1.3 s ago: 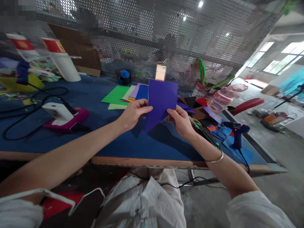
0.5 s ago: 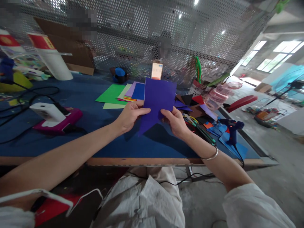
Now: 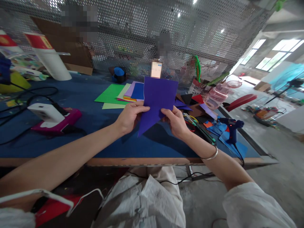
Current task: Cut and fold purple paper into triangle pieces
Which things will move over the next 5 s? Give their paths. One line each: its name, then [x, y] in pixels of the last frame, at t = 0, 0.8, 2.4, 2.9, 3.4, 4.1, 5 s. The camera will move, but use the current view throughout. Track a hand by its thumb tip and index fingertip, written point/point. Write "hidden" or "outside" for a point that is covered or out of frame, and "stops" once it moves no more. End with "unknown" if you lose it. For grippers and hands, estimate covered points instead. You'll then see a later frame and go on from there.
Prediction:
purple paper sheet: [158, 104] [155, 104] [153, 103] [155, 105] [152, 106] [154, 100] [155, 102]
right hand: [161, 109]/[164, 112] [163, 107]/[165, 109] [168, 105]/[168, 109] [169, 107]/[170, 107] [160, 111]/[161, 107] [158, 111]/[161, 111] [154, 116]/[159, 120]

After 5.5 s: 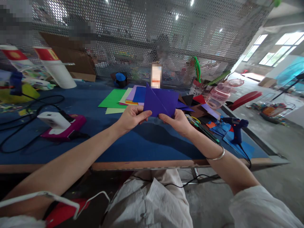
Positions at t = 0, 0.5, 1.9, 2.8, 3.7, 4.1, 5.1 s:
purple paper sheet: [159, 104] [160, 103] [148, 104] [153, 106] [151, 108] [148, 131] [150, 137]
left hand: [155, 113]/[147, 121] [155, 115]/[148, 122] [153, 114]/[146, 123] [156, 119]/[144, 127] [144, 95]/[148, 113] [156, 121]/[148, 122] [156, 125]/[147, 126]
right hand: [158, 114]/[165, 120] [158, 116]/[165, 120] [165, 107]/[164, 117] [158, 117]/[159, 119] [166, 111]/[162, 114] [165, 110]/[157, 115] [154, 122]/[166, 126]

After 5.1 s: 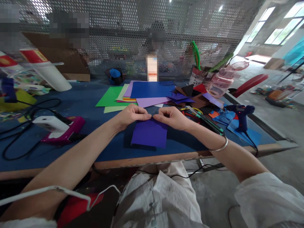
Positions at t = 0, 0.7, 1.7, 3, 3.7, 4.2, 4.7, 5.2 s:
purple paper sheet: [150, 132] [148, 125] [144, 108] [140, 104] [153, 116] [147, 126] [151, 129] [157, 133]
green and black utility knife: [212, 124] [212, 124] [212, 124] [212, 124] [212, 124] [217, 124] [193, 139] [188, 153]
left hand: [155, 120]/[146, 121] [153, 110]/[146, 114] [139, 91]/[143, 106] [143, 111]/[133, 114] [142, 117]/[144, 115] [151, 121]/[152, 117] [158, 125]/[155, 120] [165, 132]/[161, 127]
right hand: [152, 116]/[166, 120] [154, 113]/[165, 117] [160, 109]/[158, 113] [157, 121]/[145, 118] [162, 117]/[159, 118] [202, 113]/[204, 115] [194, 144]/[195, 137] [190, 160]/[192, 152]

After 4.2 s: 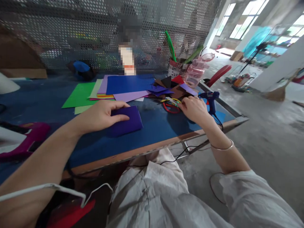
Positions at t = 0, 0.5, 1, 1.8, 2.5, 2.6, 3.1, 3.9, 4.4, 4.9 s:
purple paper sheet: [127, 122] [132, 124] [139, 128] [142, 130] [140, 135] [139, 136] [138, 138] stops
green and black utility knife: [192, 111] [173, 127] [170, 140] [170, 146] [169, 145] [168, 144] [168, 144] [166, 148] [163, 150] [158, 150]
left hand: [131, 116]/[133, 112] [138, 119]/[136, 115] [146, 125]/[143, 121] [149, 126]/[153, 113] [150, 130]/[156, 127] [148, 130]/[154, 127] [146, 133]/[158, 130] stops
right hand: [179, 103]/[182, 105] [174, 131]/[175, 126] [172, 146]/[174, 139] [173, 154]/[167, 140] [173, 153]/[167, 139] [172, 152]/[167, 138] [172, 149]/[164, 137] [171, 154]/[163, 142] [168, 156]/[160, 143] [165, 157]/[158, 143]

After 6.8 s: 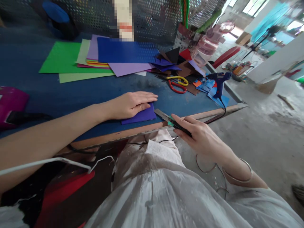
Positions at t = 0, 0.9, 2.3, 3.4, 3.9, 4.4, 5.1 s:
purple paper sheet: [141, 115] [133, 120] stops
green and black utility knife: [172, 122] [157, 131] [149, 132] [143, 135] [140, 135] [139, 137] [144, 149]
left hand: [151, 106]/[158, 101] [148, 111]/[155, 109] [148, 114]/[158, 106] stops
right hand: [176, 130]/[170, 116] [164, 139]/[156, 125] [156, 140]/[145, 126] [150, 143]/[139, 129] [149, 143]/[137, 130] [147, 144]/[135, 131] [156, 154]/[139, 138]

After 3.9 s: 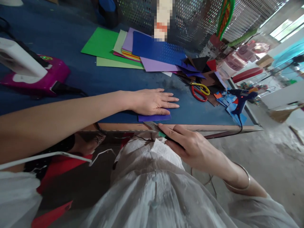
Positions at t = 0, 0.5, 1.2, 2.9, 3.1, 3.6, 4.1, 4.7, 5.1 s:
purple paper sheet: [154, 117] [154, 118] [155, 116] [163, 111] [163, 111] [163, 111] [163, 111] [172, 67] [177, 54]
green and black utility knife: [161, 132] [160, 133] [165, 146] [227, 104] stops
left hand: [169, 114]/[178, 108] [169, 115]/[178, 108] [168, 114]/[178, 108] [167, 88]/[162, 77] [159, 117]/[165, 88] [158, 111]/[157, 99] [160, 114]/[157, 99] [166, 77]/[158, 80] [161, 66]/[158, 73]
right hand: [167, 142]/[158, 127] [165, 142]/[155, 126] [175, 154]/[161, 134] unknown

